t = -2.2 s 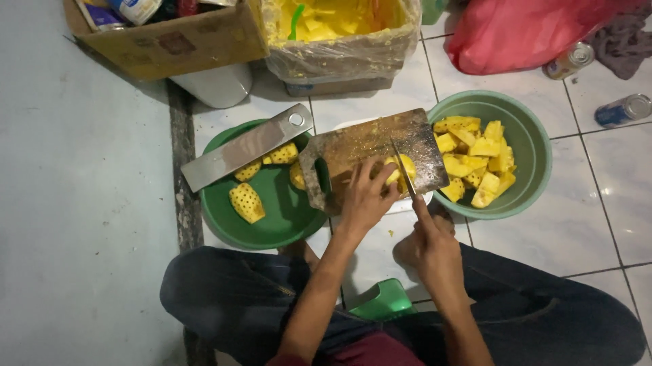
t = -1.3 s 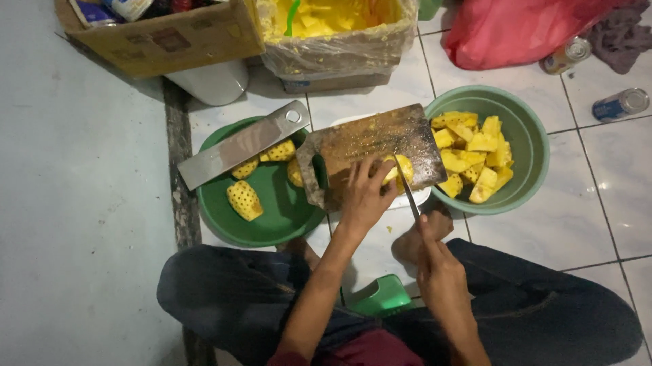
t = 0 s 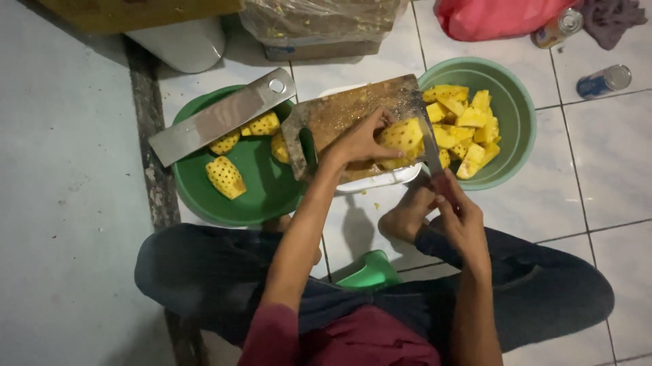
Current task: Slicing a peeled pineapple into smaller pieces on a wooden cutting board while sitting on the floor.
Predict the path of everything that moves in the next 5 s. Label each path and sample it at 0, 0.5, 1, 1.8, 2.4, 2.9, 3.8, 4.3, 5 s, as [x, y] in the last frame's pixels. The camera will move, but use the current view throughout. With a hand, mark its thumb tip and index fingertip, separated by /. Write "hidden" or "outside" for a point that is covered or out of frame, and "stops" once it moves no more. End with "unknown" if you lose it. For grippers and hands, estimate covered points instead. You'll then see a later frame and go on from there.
red-handled kitchen knife: [433, 156] [420, 150] [420, 152] [402, 174] [387, 164] [393, 156] [414, 152] [421, 152] [425, 144]
peeled pineapple: [401, 140] [387, 131] [379, 128] [368, 131] [371, 135] [374, 134] [392, 124] [398, 124] [402, 124]
left hand: [403, 159]/[394, 125] [391, 154]/[369, 110] [359, 149]/[346, 106] [361, 143]/[344, 119] [365, 145]/[348, 130] [376, 153]/[352, 107] [405, 153]/[379, 94] [404, 158]/[385, 99] [401, 124]/[378, 108]
right hand: [439, 197]/[445, 168] [426, 186]/[428, 159] [425, 186]/[432, 161] [408, 222]/[415, 186] [395, 213]/[396, 171] [403, 203]/[399, 165] [417, 198]/[421, 163] [424, 194]/[426, 159] [430, 186]/[432, 151]

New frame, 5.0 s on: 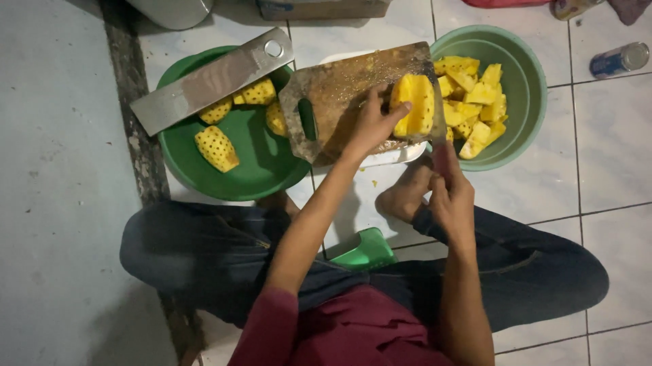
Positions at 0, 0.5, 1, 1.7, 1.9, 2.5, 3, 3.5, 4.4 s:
red-handled kitchen knife: [439, 130] [429, 142] [414, 127] [417, 140] [427, 144] [415, 182] [418, 188] [416, 186] [414, 138]
peeled pineapple: [413, 106] [408, 113] [388, 97] [394, 109] [398, 111] [394, 117] [394, 117] [394, 117] [391, 106]
left hand: [412, 106]/[388, 85] [413, 119]/[391, 95] [388, 107]/[370, 76] [386, 122]/[382, 92] [388, 122]/[380, 90] [367, 103]/[379, 75] [273, 91]/[343, 63] [338, 93]/[355, 74] [395, 117]/[382, 85]
right hand: [439, 177]/[446, 139] [430, 184]/[431, 149] [413, 165]/[420, 127] [409, 180]/[428, 149] [420, 190]/[435, 159] [429, 229]/[430, 199] [435, 234]/[436, 204] [432, 233]/[432, 201] [415, 172]/[423, 145]

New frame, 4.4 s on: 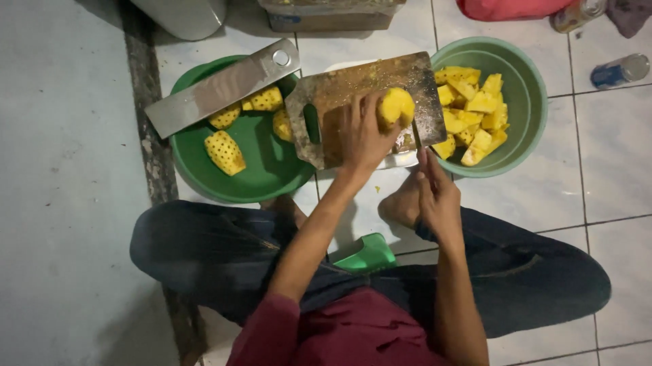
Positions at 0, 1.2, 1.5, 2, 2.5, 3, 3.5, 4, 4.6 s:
red-handled kitchen knife: [418, 139] [418, 152] [420, 157] [415, 156] [423, 138] [423, 144] [430, 143] [414, 155] [433, 152]
peeled pineapple: [395, 109] [393, 110] [393, 111] [396, 111] [390, 111] [380, 114] [376, 106] [389, 114] [412, 113]
left hand: [399, 121]/[386, 90] [387, 131]/[382, 99] [388, 126]/[381, 98] [392, 137]/[387, 103] [384, 132]/[379, 94] [378, 119]/[339, 91] [379, 117]/[343, 107] [390, 123]/[365, 92] [410, 127]/[402, 94]
right hand: [419, 172]/[426, 147] [426, 204]/[430, 172] [422, 210]/[429, 175] [421, 207]/[422, 173] [430, 185]/[435, 146] [431, 189]/[435, 157] [436, 182]/[438, 147] [425, 195]/[423, 163] [437, 190]/[439, 157]

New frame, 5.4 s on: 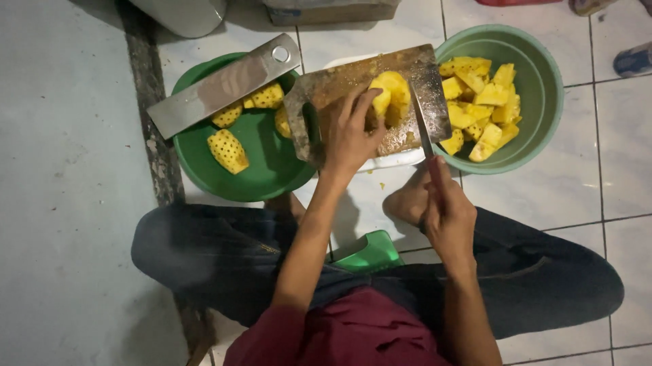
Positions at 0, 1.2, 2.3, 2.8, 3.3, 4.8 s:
red-handled kitchen knife: [425, 139] [414, 135] [409, 133] [418, 137] [410, 132] [403, 136]
peeled pineapple: [389, 98] [404, 114] stops
left hand: [380, 119]/[382, 91] [393, 124]/[407, 111] [393, 119]/[400, 110] [395, 125]/[404, 116] [393, 123]/[400, 110] [394, 125]/[401, 110]
right hand: [433, 185]/[435, 153] [412, 193]/[422, 140] [405, 196]/[416, 148] [412, 194]/[425, 140] [409, 186]/[418, 142] [386, 189]/[406, 151]

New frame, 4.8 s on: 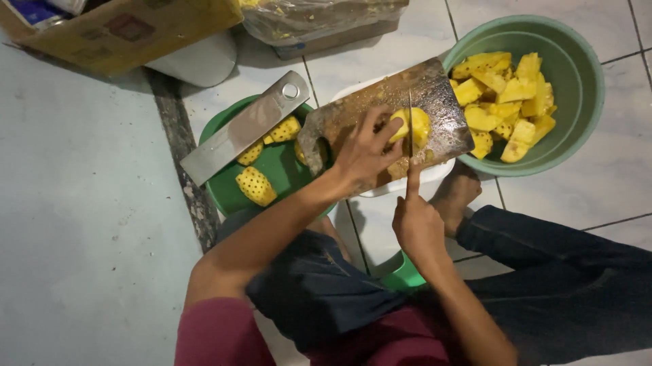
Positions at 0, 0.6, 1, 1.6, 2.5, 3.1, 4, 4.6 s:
red-handled kitchen knife: [411, 148] [414, 146] [417, 143] [415, 148] [418, 152] [415, 150] [413, 157] [413, 163]
left hand: [399, 139]/[403, 124] [401, 141]/[402, 123] [398, 138]/[398, 117] [402, 137]/[399, 112] [403, 144]/[403, 118] [400, 146]/[401, 116] [400, 148]/[414, 125] [402, 148]/[416, 125]
right hand: [403, 204]/[417, 163] [409, 202]/[419, 159] [424, 205]/[427, 151] [413, 204]/[426, 161] [410, 210]/[424, 156] [409, 210]/[423, 162] [410, 207]/[413, 168] [415, 199]/[420, 182]

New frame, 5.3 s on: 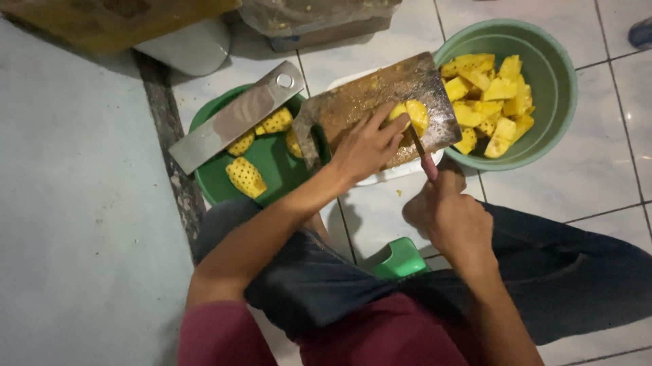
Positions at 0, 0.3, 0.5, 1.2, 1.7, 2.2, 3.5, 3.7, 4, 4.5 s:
red-handled kitchen knife: [421, 150] [416, 150] [421, 148] [427, 164] [419, 160] [415, 145] [413, 153] [414, 156] [414, 156] [411, 139]
left hand: [400, 135]/[409, 116] [400, 136]/[413, 119] [400, 136]/[411, 118] [401, 143]/[410, 121] [398, 135]/[405, 122] [402, 137]/[408, 122] [399, 139]/[404, 129] [399, 139]/[405, 131] [401, 140]/[408, 127] [396, 136]/[403, 122]
right hand: [423, 189]/[443, 190] [415, 186]/[426, 182] [431, 192]/[445, 188] [436, 217]/[447, 173] [427, 222]/[434, 175] [415, 206]/[430, 158] [422, 208]/[422, 161] [420, 206]/[421, 159] [420, 208]/[421, 158] [412, 182]/[414, 151]

